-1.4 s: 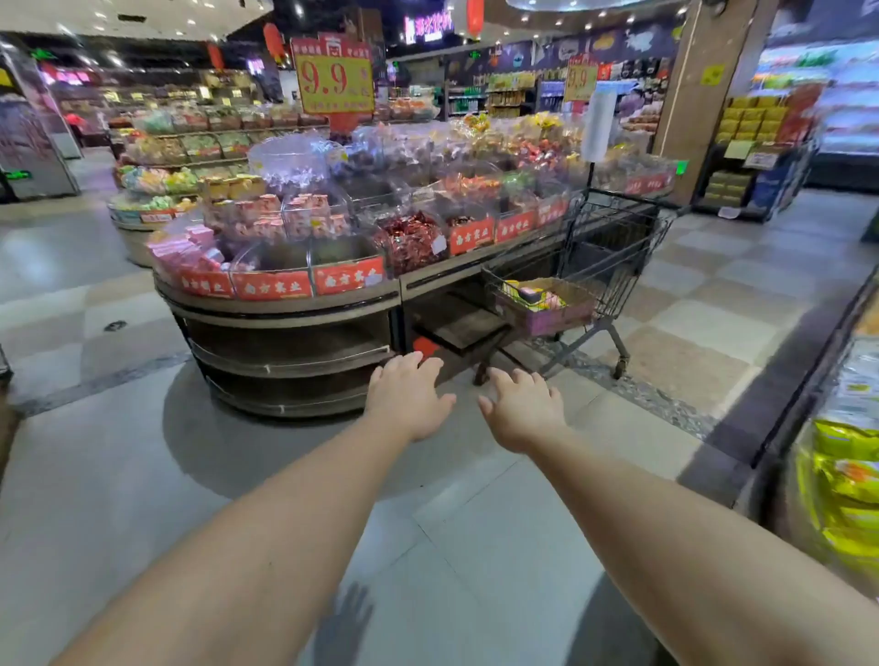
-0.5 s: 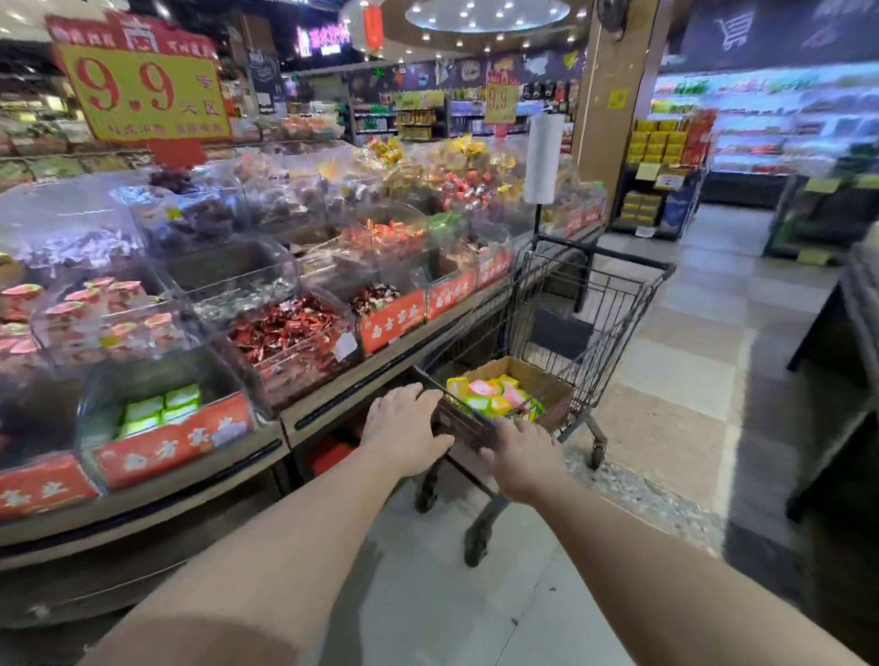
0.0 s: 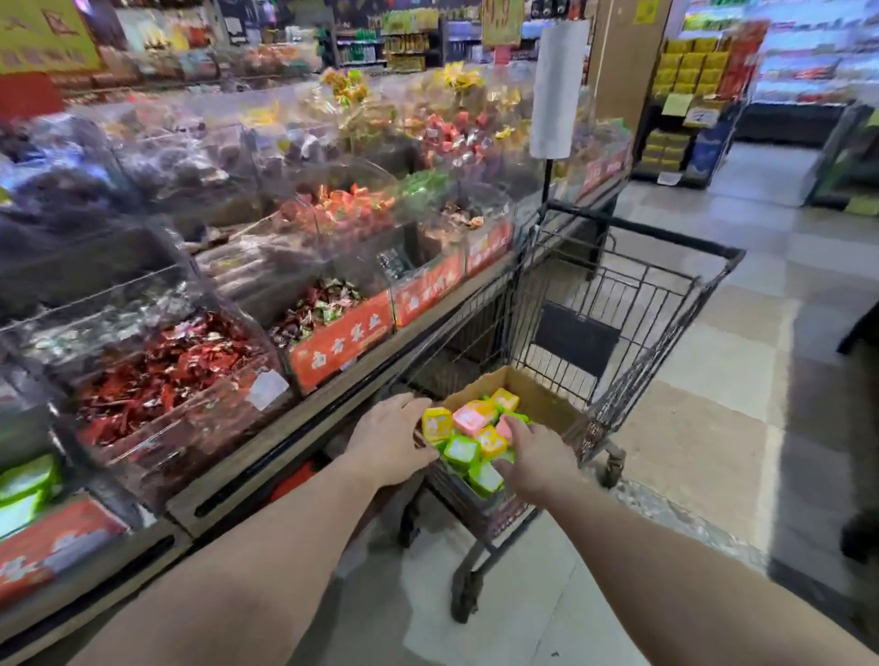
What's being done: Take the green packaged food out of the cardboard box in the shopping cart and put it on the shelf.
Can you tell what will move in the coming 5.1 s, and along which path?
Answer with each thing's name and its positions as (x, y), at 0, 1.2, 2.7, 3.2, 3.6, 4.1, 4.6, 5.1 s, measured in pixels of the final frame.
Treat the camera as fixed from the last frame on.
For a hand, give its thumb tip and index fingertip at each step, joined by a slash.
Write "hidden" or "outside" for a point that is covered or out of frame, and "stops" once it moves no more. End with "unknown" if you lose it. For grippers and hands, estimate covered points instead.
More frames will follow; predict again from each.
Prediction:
green jelly cup: (461, 452) (466, 452) (125, 459) outside outside outside outside outside
green jelly cup: (485, 477) (483, 479) (203, 442) outside outside outside stops
left hand: (439, 449)/(431, 399) (454, 470)/(467, 437) (150, 490)/(118, 439) outside outside outside outside outside
right hand: (491, 459)/(505, 414) (477, 489)/(495, 463) (212, 473)/(202, 417) outside outside/(8, 461) outside outside outside

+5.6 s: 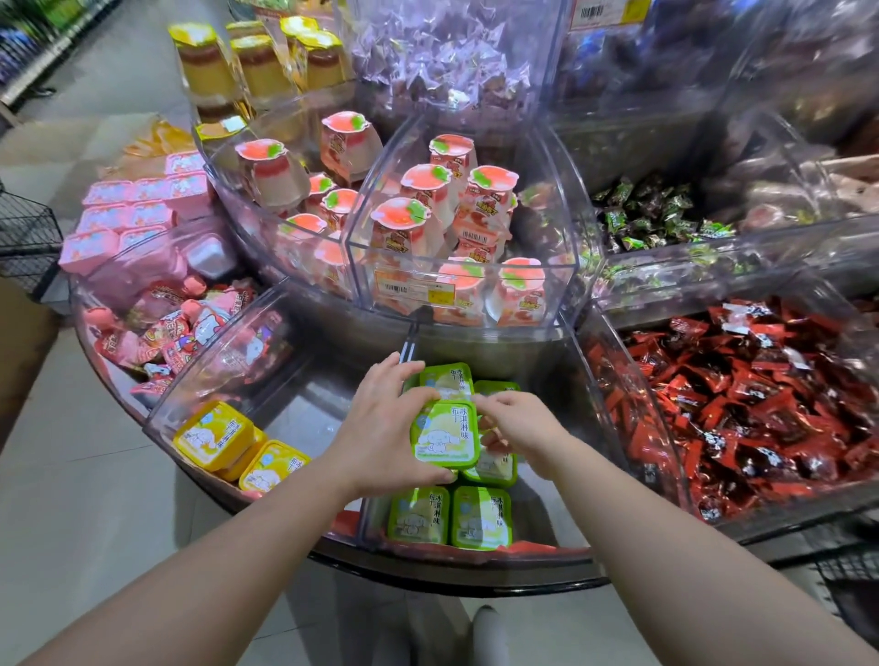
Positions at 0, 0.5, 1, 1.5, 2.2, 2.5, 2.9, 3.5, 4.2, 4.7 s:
green jelly cup: (445, 433) (499, 408) (499, 394) stops
left hand: (456, 476)/(439, 392) (490, 443)/(462, 360) (476, 451)/(449, 385) (510, 434)/(481, 362) outside outside outside outside outside outside
right hand: (467, 394)/(471, 415) (511, 410)/(501, 401) (509, 414)/(504, 397) (520, 435)/(553, 392) outside outside outside outside outside outside

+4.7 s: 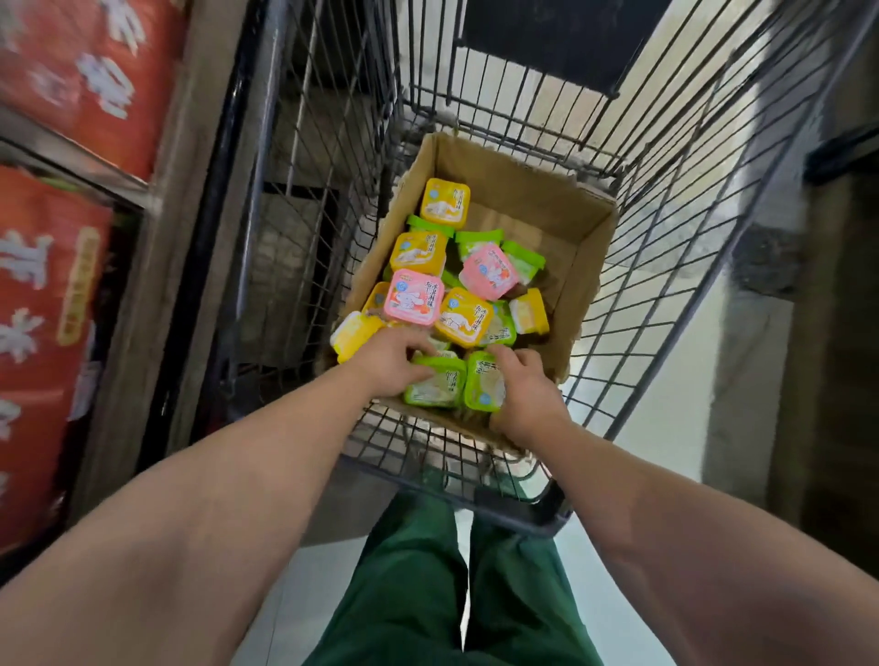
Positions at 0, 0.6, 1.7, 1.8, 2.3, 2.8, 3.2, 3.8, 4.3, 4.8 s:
green jelly cup: (435, 380) outside outside outside outside hidden outside hidden hidden hidden
green jelly cup: (483, 380) (352, 582) outside outside outside outside outside outside hidden hidden
left hand: (433, 371)/(432, 355) (183, 622)/(200, 610) outside outside outside unknown
right hand: (500, 415)/(488, 348) (384, 664)/(342, 493) outside outside outside unknown

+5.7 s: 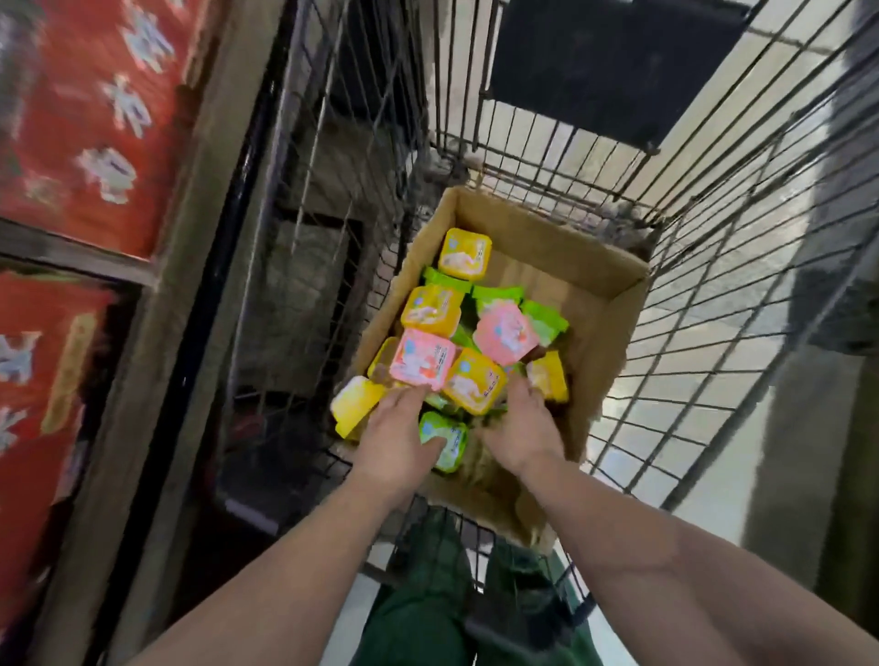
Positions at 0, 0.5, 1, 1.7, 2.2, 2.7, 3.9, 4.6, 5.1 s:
green jelly cup: (444, 439) (442, 439) (448, 445) (440, 410) (439, 409) (419, 405) outside outside outside
green jelly cup: (513, 386) (513, 386) (513, 386) (513, 386) (512, 397) (514, 411) outside outside outside
left hand: (444, 437)/(426, 383) (435, 434)/(420, 376) (436, 456)/(427, 395) (440, 426)/(425, 392) (436, 426)/(423, 393) (407, 447)/(386, 400) outside outside outside
right hand: (473, 428)/(505, 370) (472, 428)/(489, 417) (452, 451)/(467, 427) (513, 414)/(545, 407) (501, 408)/(528, 399) (508, 433)/(546, 410) outside outside outside

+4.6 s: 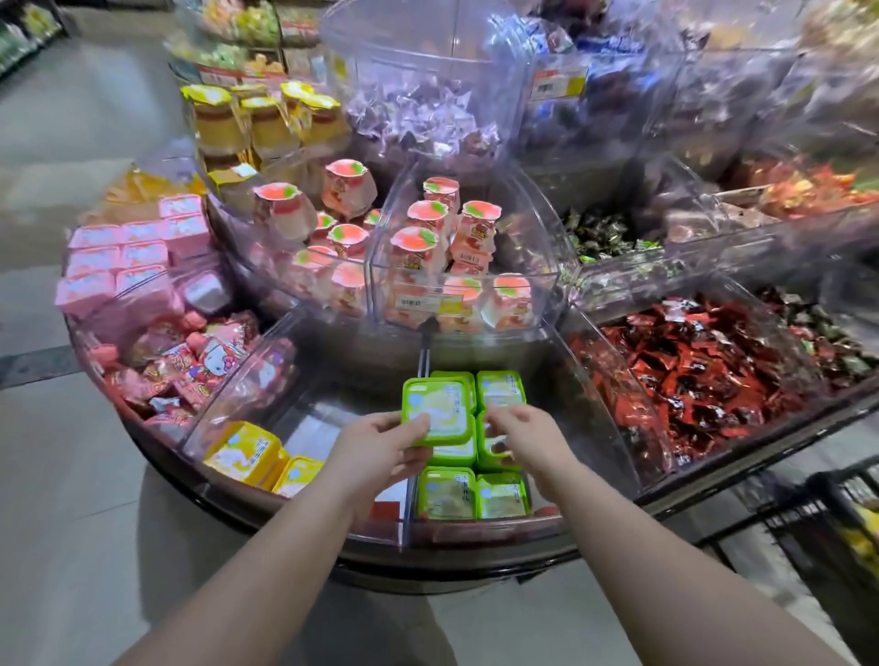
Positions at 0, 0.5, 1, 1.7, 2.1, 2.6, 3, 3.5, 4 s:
green jelly cup: (437, 409) (511, 479) (507, 488) hidden hidden hidden hidden hidden hidden
left hand: (431, 419)/(431, 423) (481, 449)/(467, 419) (502, 459)/(481, 428) outside outside outside outside outside outside
right hand: (484, 407)/(484, 432) (527, 467)/(525, 479) (523, 479)/(527, 482) outside outside outside outside outside outside

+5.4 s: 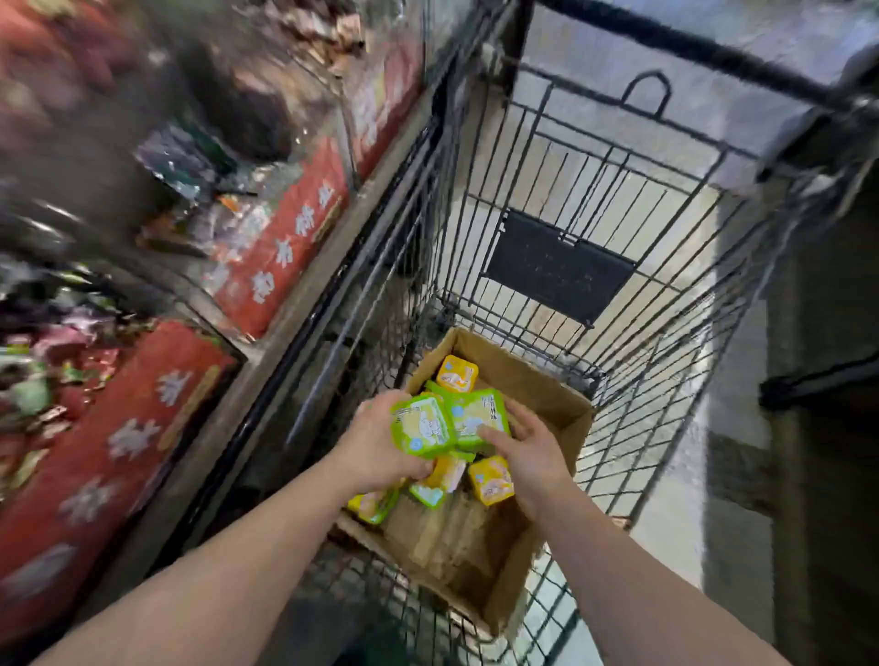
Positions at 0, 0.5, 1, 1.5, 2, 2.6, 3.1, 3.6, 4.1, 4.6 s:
green jelly cup: (422, 424) outside hidden hidden hidden hidden outside hidden hidden hidden
green jelly cup: (478, 416) outside hidden hidden outside hidden hidden hidden hidden hidden
left hand: (433, 470)/(413, 402) outside unknown
right hand: (476, 435)/(494, 404) outside unknown

